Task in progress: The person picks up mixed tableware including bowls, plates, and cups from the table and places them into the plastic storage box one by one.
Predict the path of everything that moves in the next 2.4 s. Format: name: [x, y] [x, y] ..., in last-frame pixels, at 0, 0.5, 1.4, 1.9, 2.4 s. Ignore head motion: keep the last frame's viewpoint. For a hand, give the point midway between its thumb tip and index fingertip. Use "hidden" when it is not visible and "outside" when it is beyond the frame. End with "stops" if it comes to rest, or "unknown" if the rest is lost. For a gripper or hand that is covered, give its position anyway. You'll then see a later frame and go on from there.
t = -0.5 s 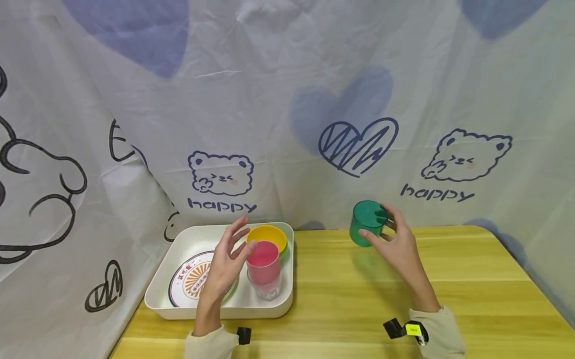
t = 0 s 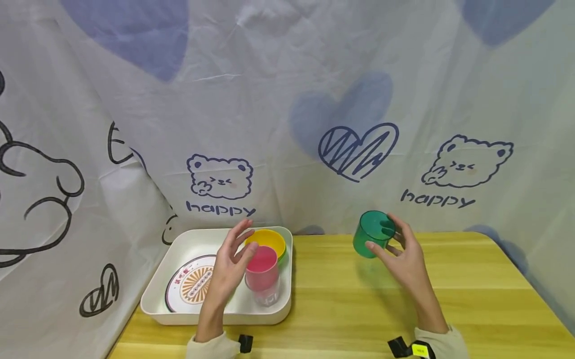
green translucent plastic cup: [374, 233] [356, 237] [323, 253] [310, 264] [275, 242]
left hand: [254, 229] [271, 235] [295, 244] [302, 252] [267, 232]
right hand: [372, 226] [357, 231] [324, 244] [312, 254] [318, 253]

